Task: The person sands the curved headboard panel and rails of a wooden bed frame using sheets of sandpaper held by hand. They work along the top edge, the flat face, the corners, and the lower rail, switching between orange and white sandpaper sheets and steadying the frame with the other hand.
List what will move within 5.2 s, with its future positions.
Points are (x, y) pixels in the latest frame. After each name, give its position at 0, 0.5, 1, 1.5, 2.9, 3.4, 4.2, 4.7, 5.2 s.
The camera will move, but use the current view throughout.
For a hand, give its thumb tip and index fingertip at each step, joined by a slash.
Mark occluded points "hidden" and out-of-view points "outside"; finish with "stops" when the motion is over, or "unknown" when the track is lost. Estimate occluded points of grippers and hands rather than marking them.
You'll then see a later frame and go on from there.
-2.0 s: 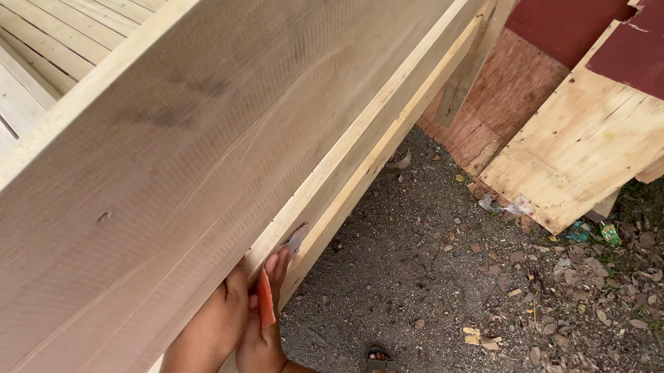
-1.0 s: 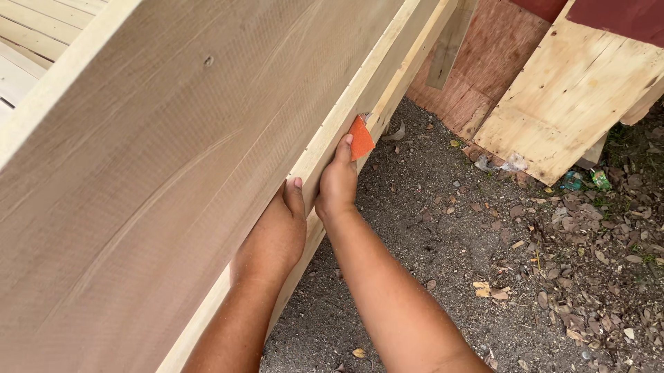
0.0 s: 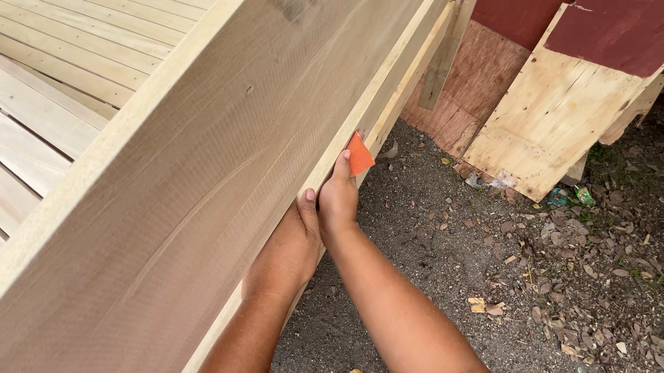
orange sandpaper sheet with white backing: (359, 153) (321, 191) (378, 103) (420, 42) (368, 135) (378, 114) (443, 11) (427, 35) (427, 38)
left hand: (308, 194)/(300, 194) (325, 194)/(304, 186) (359, 134)/(329, 143) (333, 134)/(329, 148) (349, 119)/(342, 128) (348, 118)/(342, 127) (410, 42)/(392, 58) (418, 18)/(410, 34) (415, 28)/(398, 45)
right hand: (348, 156)/(335, 146) (294, 212)/(304, 185) (371, 97)/(383, 79) (412, 40)/(402, 42) (360, 129)/(369, 110) (373, 109)/(378, 95) (437, 5)/(431, 8) (421, 26)/(421, 21) (424, 26)/(426, 17)

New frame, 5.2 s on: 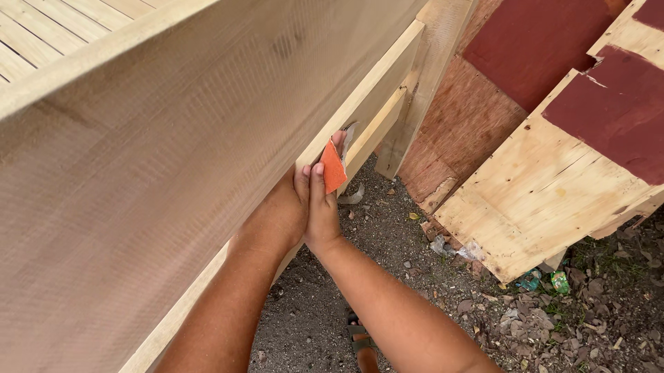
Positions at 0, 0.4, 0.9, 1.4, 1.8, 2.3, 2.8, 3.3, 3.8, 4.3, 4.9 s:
orange sandpaper sheet with white backing: (334, 166) (322, 179) (334, 165) (340, 159) (395, 91) (399, 93) (408, 79) (407, 75) (382, 110) (344, 163) (333, 174)
left hand: (306, 165)/(296, 169) (300, 172)/(294, 179) (302, 172)/(298, 173) (301, 174)/(300, 183) (294, 184)/(285, 194) (332, 141)/(319, 155) (329, 145)/(313, 160) (330, 145)/(315, 164) (331, 140)/(319, 152) (334, 136)/(325, 144) (328, 140)/(314, 135)
right hand: (323, 158)/(342, 129) (316, 169)/(337, 140) (323, 159)/(341, 132) (325, 156)/(341, 134) (381, 90)/(368, 87) (388, 90)/(379, 85) (393, 81)/(382, 77) (396, 72)/(387, 67) (373, 102)/(384, 83) (330, 158)/(346, 137) (314, 183)/(301, 174)

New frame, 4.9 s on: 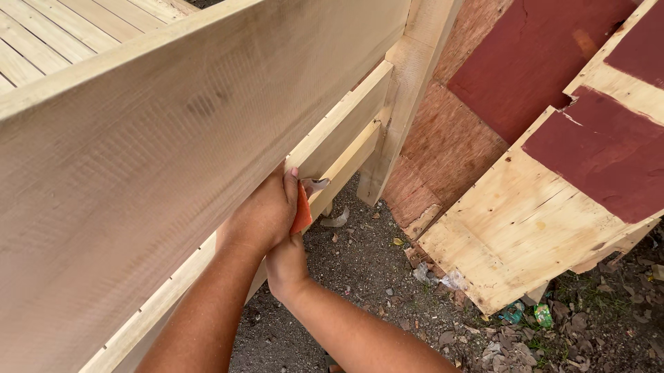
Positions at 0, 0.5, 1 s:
orange sandpaper sheet with white backing: (304, 205) (268, 346) outside
left hand: (292, 175)/(282, 168) (269, 355)/(262, 330) outside
right hand: (282, 214)/(272, 203) (276, 350)/(274, 343) (228, 271)/(222, 263)

